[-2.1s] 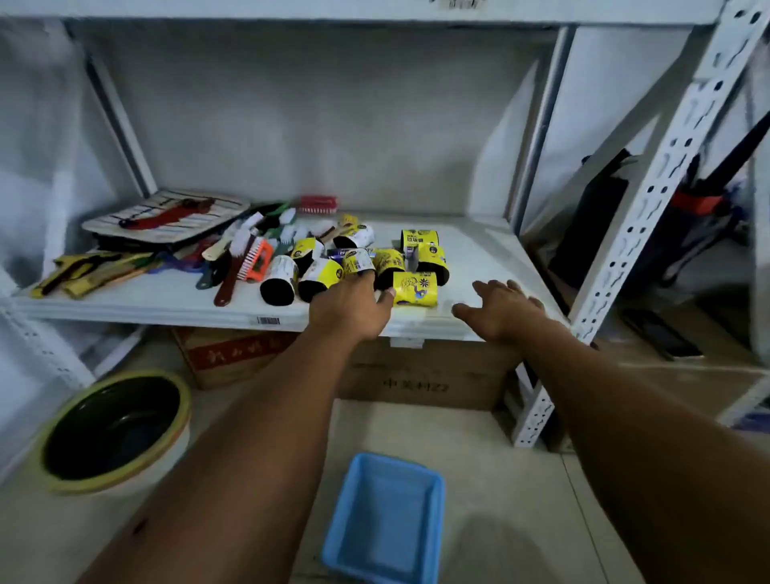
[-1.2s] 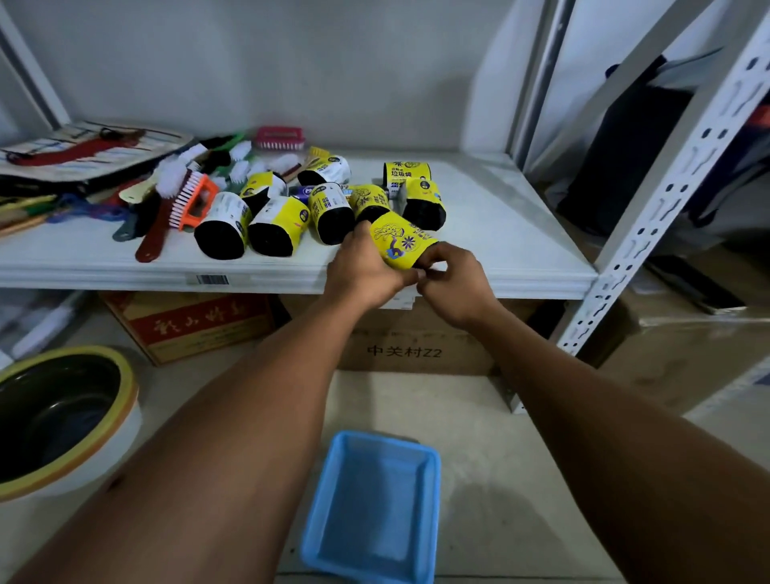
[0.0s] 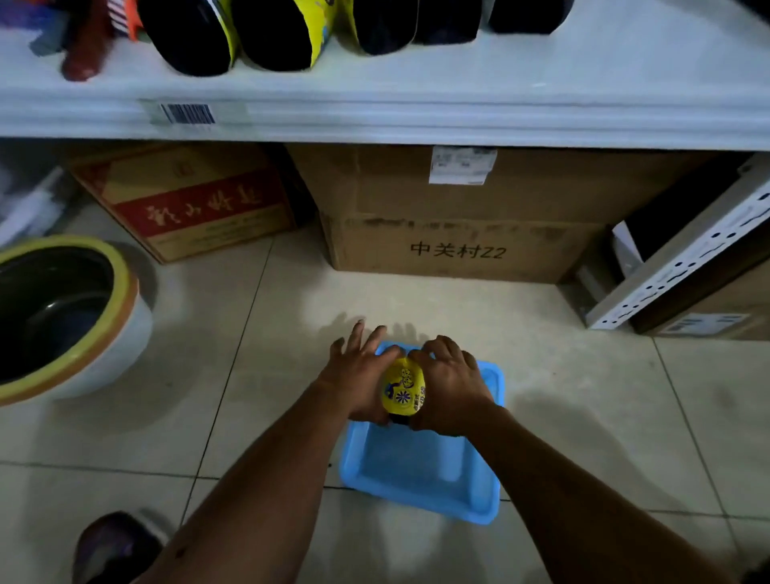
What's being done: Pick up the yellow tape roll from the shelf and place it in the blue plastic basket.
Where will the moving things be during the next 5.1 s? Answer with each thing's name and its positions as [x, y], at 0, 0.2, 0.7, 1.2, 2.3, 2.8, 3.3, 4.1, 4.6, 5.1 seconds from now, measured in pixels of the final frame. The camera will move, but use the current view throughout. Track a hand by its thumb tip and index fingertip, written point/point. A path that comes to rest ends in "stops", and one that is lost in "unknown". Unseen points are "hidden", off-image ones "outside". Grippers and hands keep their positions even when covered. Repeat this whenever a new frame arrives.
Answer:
yellow-labelled black roll: [383, 24] [383, 24] [383, 24] [383, 24] [383, 24] [383, 24] [383, 24] [388, 16] [404, 32] [459, 324]
left hand: [388, 422]/[401, 346] [385, 418]/[393, 348] [384, 415]/[387, 343] [381, 405]/[384, 347] [439, 375]/[425, 286] [584, 254]/[616, 90] [504, 95]/outside [380, 47]/outside [418, 85]/outside [447, 387]/[462, 270]
right hand: [403, 424]/[409, 352] [398, 417]/[403, 347] [389, 411]/[388, 346] [386, 412]/[393, 345] [433, 379]/[452, 299] [608, 272]/[637, 95] [596, 109]/outside [413, 25]/outside [411, 80]/outside [471, 378]/[464, 274]

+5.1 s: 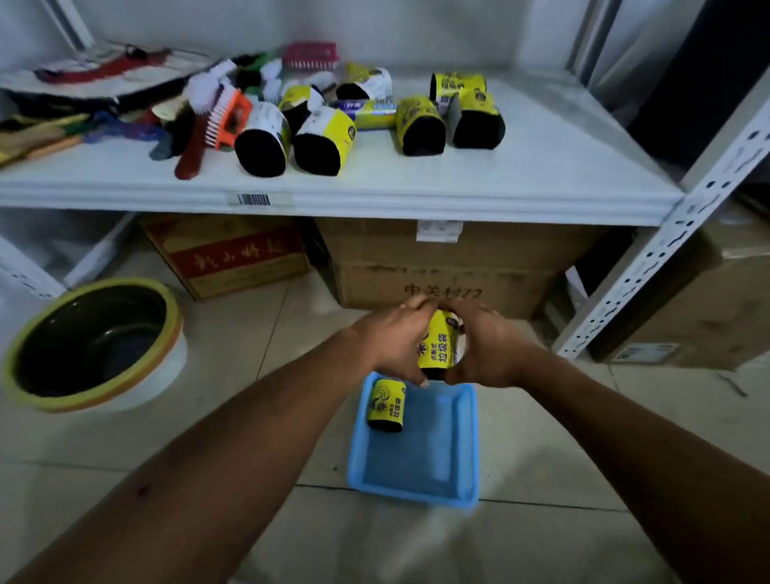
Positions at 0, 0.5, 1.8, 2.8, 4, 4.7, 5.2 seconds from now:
yellow-labelled black roll: [437, 344] [422, 410] stops
yellow-labelled black roll: [420, 125] [420, 125] [420, 125] [420, 138] [448, 397] [445, 417] [439, 417]
left hand: [425, 386]/[437, 304] [398, 433]/[416, 373] [458, 311]/[459, 283] [425, 160]/[409, 111] [446, 434]/[447, 370] [418, 436]/[422, 385] [414, 427]/[414, 390]
right hand: [441, 378]/[437, 307] [428, 437]/[428, 381] [458, 316]/[460, 292] [430, 151]/[437, 117] [451, 437]/[455, 380] [454, 444]/[452, 387] [445, 441]/[451, 390]

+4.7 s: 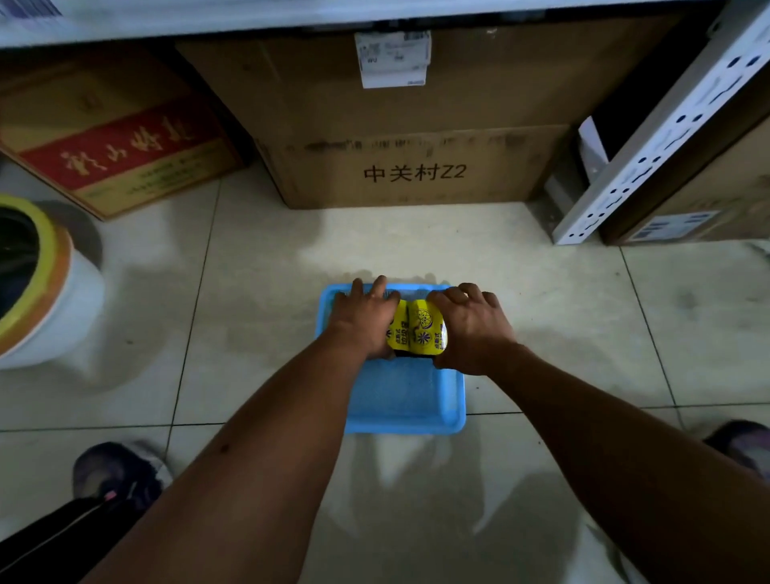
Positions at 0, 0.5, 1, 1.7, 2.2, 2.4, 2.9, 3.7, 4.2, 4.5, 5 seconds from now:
yellow-labelled black roll: outside outside outside outside outside outside outside [425, 30] [362, 274] [361, 378] [351, 393]
left hand: [392, 357]/[394, 296] [387, 347]/[386, 303] [389, 349]/[401, 289] [440, 295]/[443, 242] outside outside outside [426, 146]/outside [357, 336]/[354, 234] [359, 415]/[362, 330] [342, 420]/[342, 366]
right hand: [436, 362]/[430, 295] [426, 358]/[430, 298] [434, 354]/[434, 299] [435, 299]/[439, 251] outside outside outside [441, 135]/outside [374, 325]/[373, 217] [366, 423]/[368, 345] [363, 423]/[357, 364]

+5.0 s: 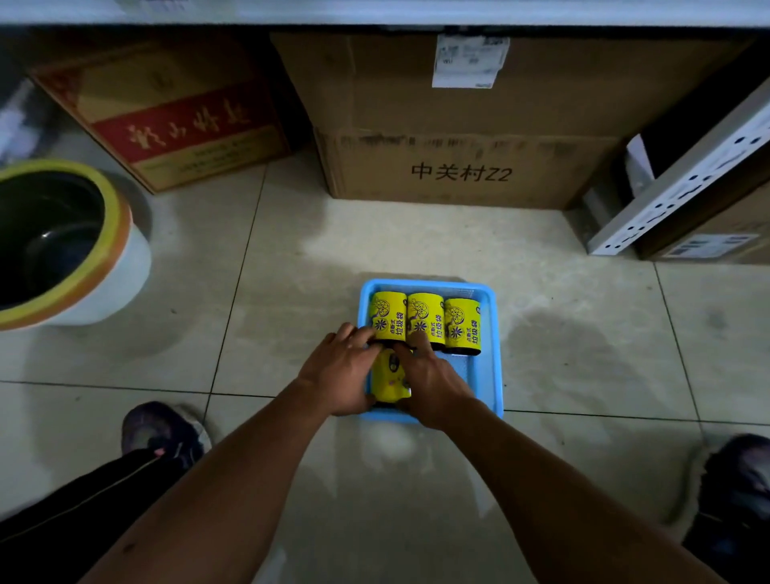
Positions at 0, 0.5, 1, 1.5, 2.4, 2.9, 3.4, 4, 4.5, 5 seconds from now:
yellow-labelled black roll: outside outside outside outside outside outside outside [541, 133] [443, 380] [429, 378]
left hand: [380, 401]/[380, 351] [369, 407]/[370, 360] [431, 311]/[425, 265] outside outside outside outside [523, 209]/[546, 72] [406, 394]/[424, 325] [387, 380]/[346, 328]
right hand: [397, 407]/[394, 351] [415, 398]/[402, 341] [456, 324]/[453, 282] outside outside outside outside [545, 222]/[564, 86] [453, 421]/[458, 344] [423, 401]/[435, 340]

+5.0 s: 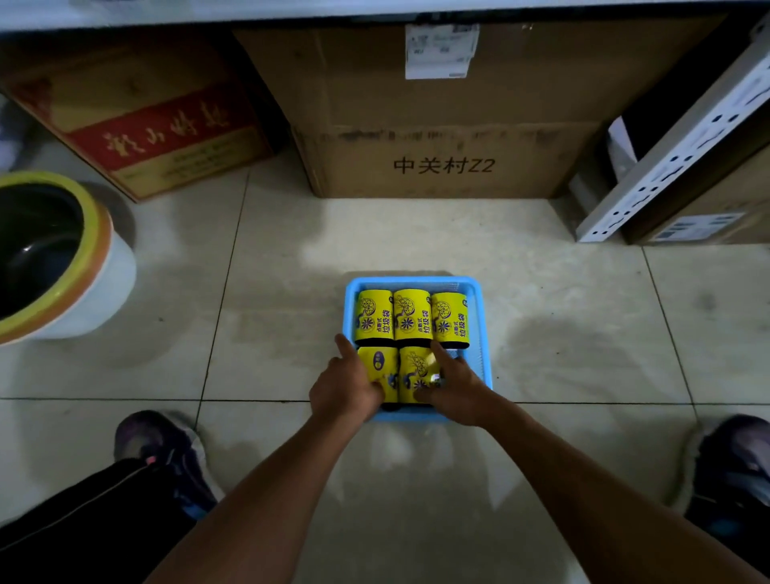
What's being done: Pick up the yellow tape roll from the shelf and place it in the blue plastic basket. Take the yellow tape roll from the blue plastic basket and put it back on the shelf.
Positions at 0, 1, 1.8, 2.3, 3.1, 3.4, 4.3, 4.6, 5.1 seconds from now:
yellow-labelled black roll: outside outside outside outside outside outside [471, 367] [459, 373] [457, 372]
left hand: [377, 378]/[334, 328] [396, 371]/[339, 331] [465, 215]/[414, 181] outside outside outside [459, 408]/[454, 313] [432, 410]/[431, 372] [425, 403]/[426, 366]
right hand: [414, 397]/[424, 336] [406, 378]/[439, 361] [445, 232]/[466, 225] outside outside outside [482, 416]/[474, 334] [467, 406]/[445, 338] [451, 406]/[439, 360]

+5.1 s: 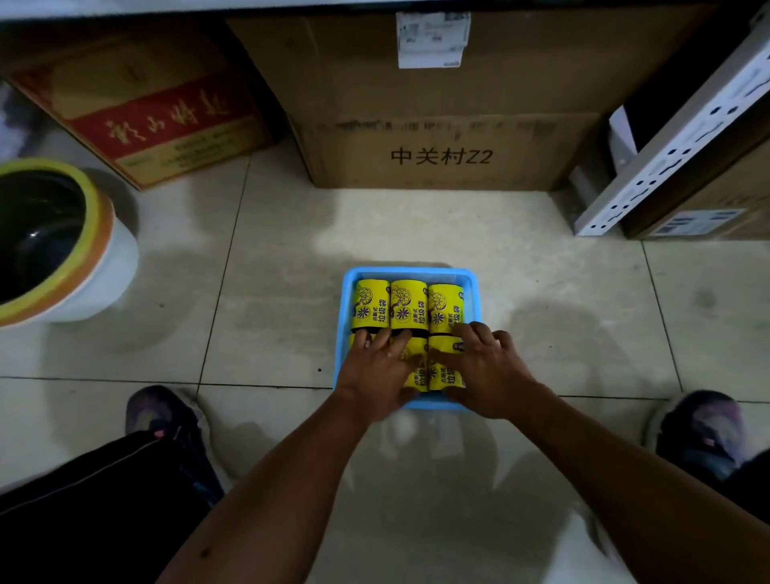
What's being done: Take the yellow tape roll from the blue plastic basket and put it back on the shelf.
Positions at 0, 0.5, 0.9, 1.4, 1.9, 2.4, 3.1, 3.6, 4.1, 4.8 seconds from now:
yellow-labelled black roll: outside outside outside outside outside outside outside outside outside [383, 274]
left hand: [414, 392]/[417, 356] [411, 382]/[414, 351] [410, 370]/[411, 340] [404, 372]/[413, 314] [384, 363]/[394, 312] [318, 220]/[307, 134] outside outside [347, 64]/outside [370, 314]/[371, 223]
right hand: [440, 395]/[430, 350] [437, 399]/[431, 353] [432, 387]/[437, 358] [433, 386]/[432, 310] [442, 407]/[451, 327] [459, 283]/[492, 208] outside outside [340, 66]/outside [374, 310]/[382, 241]

